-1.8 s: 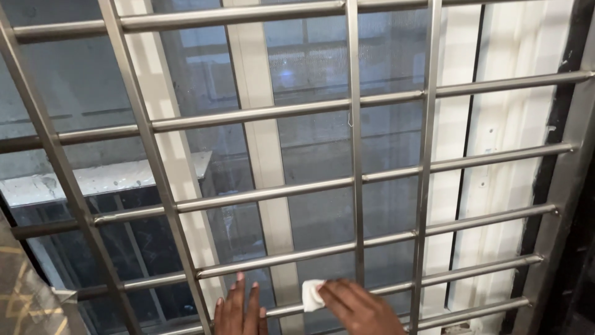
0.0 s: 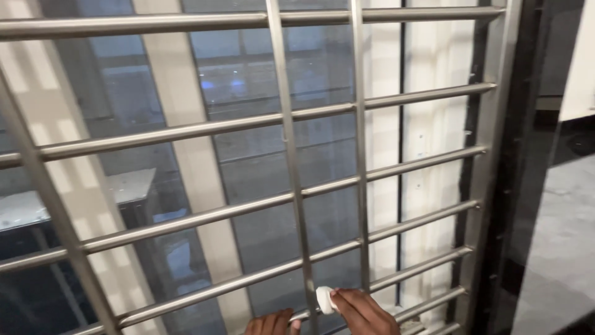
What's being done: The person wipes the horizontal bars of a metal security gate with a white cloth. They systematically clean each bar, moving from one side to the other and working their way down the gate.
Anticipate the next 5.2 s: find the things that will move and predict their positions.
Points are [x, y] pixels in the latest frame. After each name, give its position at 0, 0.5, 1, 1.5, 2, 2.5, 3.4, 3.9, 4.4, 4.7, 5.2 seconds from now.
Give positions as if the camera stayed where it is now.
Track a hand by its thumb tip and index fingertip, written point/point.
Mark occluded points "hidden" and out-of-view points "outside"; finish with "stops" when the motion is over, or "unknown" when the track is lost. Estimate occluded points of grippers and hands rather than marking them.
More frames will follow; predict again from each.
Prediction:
white cloth: [324, 299] [316, 307] [374, 278] [423, 258] [408, 263] [350, 288] [360, 166] [355, 244] [330, 276] [288, 225] [282, 235]
left hand: [304, 319]/[293, 310] [314, 313]/[301, 305] [360, 302]/[341, 282] [354, 292]/[337, 286] [355, 290]/[340, 283] [328, 299]/[324, 291] [355, 254]/[347, 243] [345, 265]/[341, 250] [284, 273]/[276, 259] [291, 278]/[284, 272] [288, 283]/[280, 270]
right hand: [337, 313]/[332, 300] [325, 312]/[322, 297] [386, 293]/[382, 278] [441, 273]/[428, 252] [428, 275]/[418, 256] [365, 295]/[356, 285] [373, 175]/[368, 160] [374, 253]/[362, 239] [353, 279]/[341, 267] [316, 235]/[298, 217] [305, 254]/[295, 230]

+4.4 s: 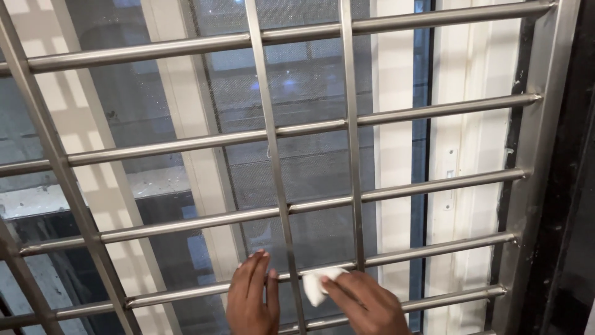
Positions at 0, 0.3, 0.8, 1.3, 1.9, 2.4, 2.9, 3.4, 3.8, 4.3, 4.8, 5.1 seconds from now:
white cloth: [316, 285] [272, 229] [269, 238] [296, 284] [264, 216] [344, 212] [364, 247] [307, 264] [337, 283] [351, 240] [338, 256] [274, 286]
left hand: [276, 274]/[271, 259] [283, 280]/[279, 273] [280, 284]/[276, 271] [280, 289]/[276, 270] [271, 247]/[258, 223] [284, 235]/[266, 206] [283, 239]/[268, 208] [282, 261]/[276, 263] [292, 262]/[283, 269] [296, 269]/[288, 274] [285, 298]/[276, 275] [284, 329]/[279, 318]
right hand: [340, 292]/[328, 278] [299, 242]/[282, 223] [289, 259]/[280, 235] [303, 308]/[295, 291] [283, 232]/[270, 210] [355, 208]/[349, 189] [381, 259]/[385, 248] [296, 293]/[295, 278] [344, 292]/[342, 276] [363, 242]/[366, 229] [357, 263]/[347, 246] [299, 297]/[288, 279]

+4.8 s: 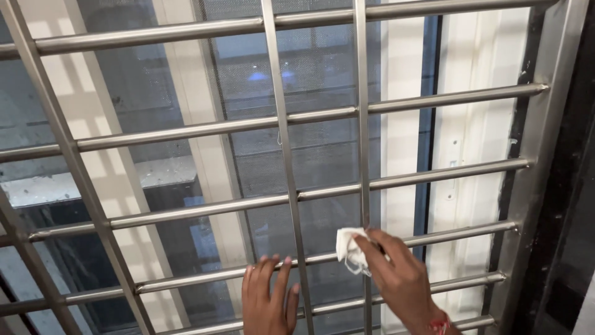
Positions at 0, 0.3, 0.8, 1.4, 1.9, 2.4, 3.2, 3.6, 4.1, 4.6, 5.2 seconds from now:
white cloth: [349, 245] [286, 275] [297, 319] [348, 267] [367, 275] [357, 270] [372, 266] [376, 290] [363, 298] [358, 276] [343, 163]
left hand: [296, 287]/[287, 265] [292, 317]/[286, 306] [291, 323]/[288, 308] [302, 296]/[282, 275] [321, 267]/[302, 253] [317, 261]/[307, 252] [332, 277]/[318, 252] [335, 286]/[318, 251] [324, 311]/[311, 291] [319, 303]/[302, 285] [311, 196]/[280, 163]
right hand: [366, 251]/[358, 235] [310, 286]/[299, 268] [312, 333]/[309, 320] [367, 285]/[358, 272] [381, 288]/[378, 274] [376, 282]/[369, 266] [389, 283]/[382, 268] [397, 297]/[386, 282] [387, 304]/[373, 288] [371, 291]/[365, 279] [359, 174]/[352, 162]

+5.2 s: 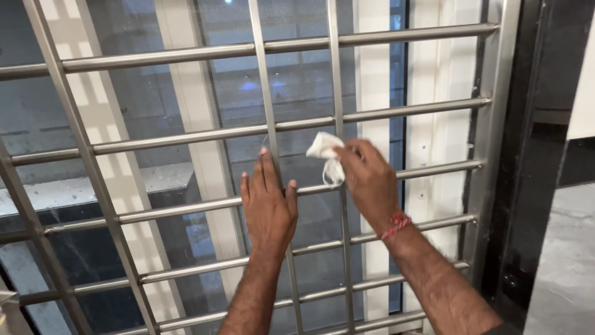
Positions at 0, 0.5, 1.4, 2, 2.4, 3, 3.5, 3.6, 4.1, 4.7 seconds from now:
white cloth: [325, 150] [327, 152] [267, 158] [265, 137] [334, 114] [302, 182] [310, 189] [332, 181] [338, 126] [343, 235]
left hand: [296, 181]/[268, 150] [291, 182]/[269, 167] [297, 215]/[267, 188] [298, 218]/[268, 185] [297, 219]/[267, 182] [301, 219]/[270, 183] [299, 219]/[268, 183] [299, 219]/[269, 183] [299, 219]/[268, 183] [298, 240]/[274, 180]
right hand: [340, 161]/[334, 149] [338, 164]/[335, 150] [282, 170]/[276, 158] [283, 149]/[277, 137] [351, 126]/[343, 115] [324, 192]/[317, 180] [327, 201]/[320, 187] [348, 191]/[343, 179] [353, 137]/[344, 122] [364, 242]/[350, 228]

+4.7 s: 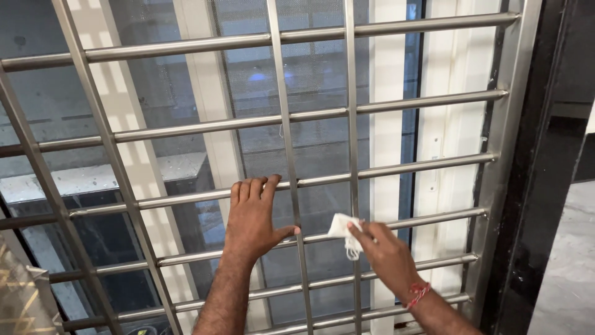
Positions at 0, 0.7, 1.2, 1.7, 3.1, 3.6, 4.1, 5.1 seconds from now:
white cloth: [344, 229] [274, 129] [290, 208] [334, 218] [401, 121] [386, 123] [368, 126] [379, 181]
left hand: [298, 233]/[275, 173] [281, 248]/[276, 173] [290, 244]/[281, 174] [299, 218]/[290, 163] [363, 178]/[344, 175] [361, 175]/[341, 176] [362, 176]/[342, 177] [365, 175]/[345, 172]
right hand: [366, 236]/[351, 222] [299, 138]/[281, 124] [309, 216]/[296, 203] [357, 225]/[340, 212] [416, 134]/[407, 124] [394, 129]/[386, 122] [386, 137]/[376, 131] [402, 194]/[388, 183]

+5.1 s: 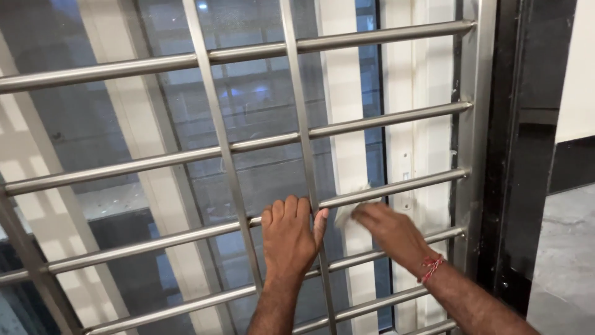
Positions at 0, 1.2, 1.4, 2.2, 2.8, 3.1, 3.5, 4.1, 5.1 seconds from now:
white cloth: [346, 215] [384, 187] [436, 178] [344, 195] [437, 179] [403, 186] [317, 134] [434, 115] [387, 118]
left hand: [327, 212]/[307, 210] [320, 207]/[306, 207] [319, 207]/[305, 206] [320, 208]/[310, 208] [325, 207]/[312, 206] [326, 208]/[311, 207] [322, 198]/[301, 176] [323, 202]/[311, 213] [322, 205]/[308, 215]
right hand: [371, 226]/[355, 216] [395, 195]/[386, 189] [443, 185]/[437, 174] [337, 210]/[329, 202] [441, 188]/[436, 177] [411, 196]/[404, 191] [336, 145]/[328, 134] [439, 120]/[434, 108] [407, 126]/[395, 116]

